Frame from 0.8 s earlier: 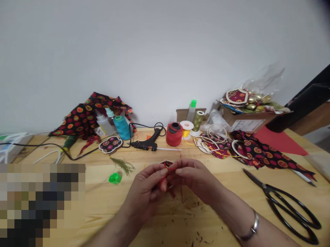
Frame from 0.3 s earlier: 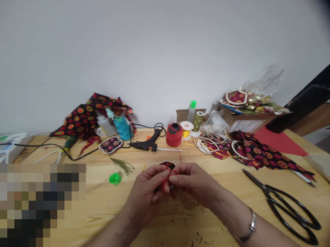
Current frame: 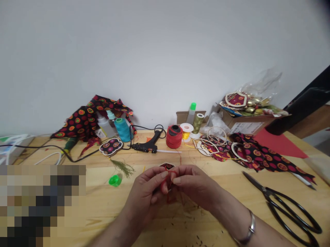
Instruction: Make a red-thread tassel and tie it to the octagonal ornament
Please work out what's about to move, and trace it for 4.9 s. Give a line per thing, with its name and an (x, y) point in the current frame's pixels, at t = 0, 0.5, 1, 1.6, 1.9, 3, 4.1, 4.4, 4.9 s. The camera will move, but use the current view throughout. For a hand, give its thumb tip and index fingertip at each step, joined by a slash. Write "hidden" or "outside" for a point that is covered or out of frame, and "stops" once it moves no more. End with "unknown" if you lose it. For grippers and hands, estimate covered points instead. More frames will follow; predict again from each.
red thread tassel: (166, 184) (163, 178) (165, 177) (167, 175) (168, 175) (162, 174) (171, 182) (170, 178) (169, 178)
left hand: (171, 171)/(170, 173) (166, 167)/(165, 169) (167, 168)/(166, 170) (167, 168)/(164, 174) (168, 170)/(166, 174) (164, 166)/(162, 171) (176, 176)/(175, 178) (173, 173)/(173, 175) (173, 172)/(175, 180)
right hand: (173, 180)/(173, 186) (167, 188)/(167, 186) (166, 183)/(172, 186) (178, 178)/(177, 177) (182, 172)/(177, 170) (171, 175)/(174, 174) (179, 161)/(167, 164) (170, 170)/(168, 179) (170, 175)/(167, 173)

